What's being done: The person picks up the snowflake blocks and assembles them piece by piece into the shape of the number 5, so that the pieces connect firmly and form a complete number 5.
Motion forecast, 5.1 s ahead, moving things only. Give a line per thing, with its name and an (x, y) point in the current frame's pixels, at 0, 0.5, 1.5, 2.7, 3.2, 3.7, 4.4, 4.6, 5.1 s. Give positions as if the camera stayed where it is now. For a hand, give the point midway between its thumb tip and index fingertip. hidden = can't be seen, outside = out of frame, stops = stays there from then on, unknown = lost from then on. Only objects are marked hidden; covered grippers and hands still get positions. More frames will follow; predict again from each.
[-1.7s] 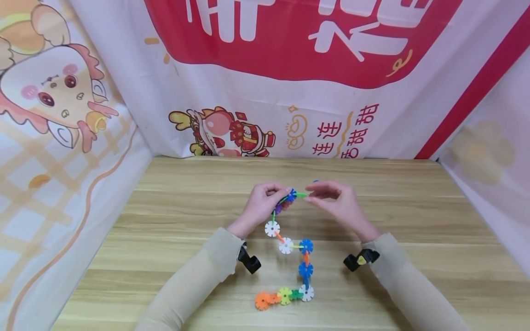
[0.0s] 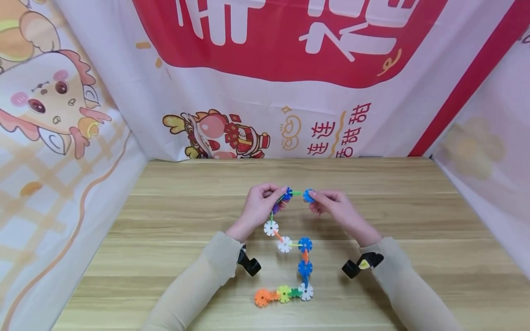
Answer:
multicolored snowflake block assembly: (290, 245) (290, 245) (291, 247) (287, 224) (285, 222) (285, 211) (291, 194) (292, 195) (292, 199)
light blue snowflake block: (309, 196) (307, 197) (305, 196) (299, 173) (293, 178) (291, 188) (296, 213) (298, 221) (301, 230)
left hand: (282, 191) (282, 193) (284, 193) (276, 172) (273, 177) (270, 185) (270, 196) (271, 203) (271, 216)
right hand: (304, 196) (305, 195) (301, 194) (301, 204) (290, 263) (299, 227) (303, 171) (305, 161) (306, 160)

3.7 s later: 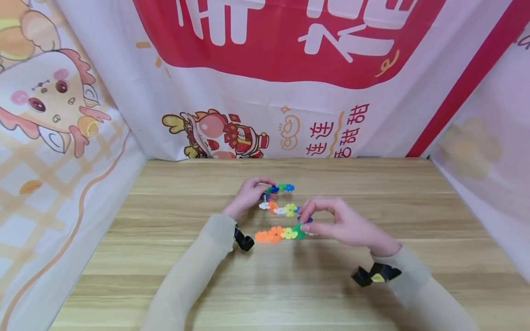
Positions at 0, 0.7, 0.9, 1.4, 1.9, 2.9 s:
multicolored snowflake block assembly: (283, 211) (289, 193) (291, 194) (291, 198) (296, 195) (284, 196)
light blue snowflake block: (290, 188) (295, 212) (296, 220) (299, 229) (308, 237) (269, 237)
left hand: (269, 184) (269, 196) (270, 202) (270, 215) (264, 176) (259, 154)
right hand: (298, 226) (302, 170) (304, 160) (305, 160) (298, 164) (297, 201)

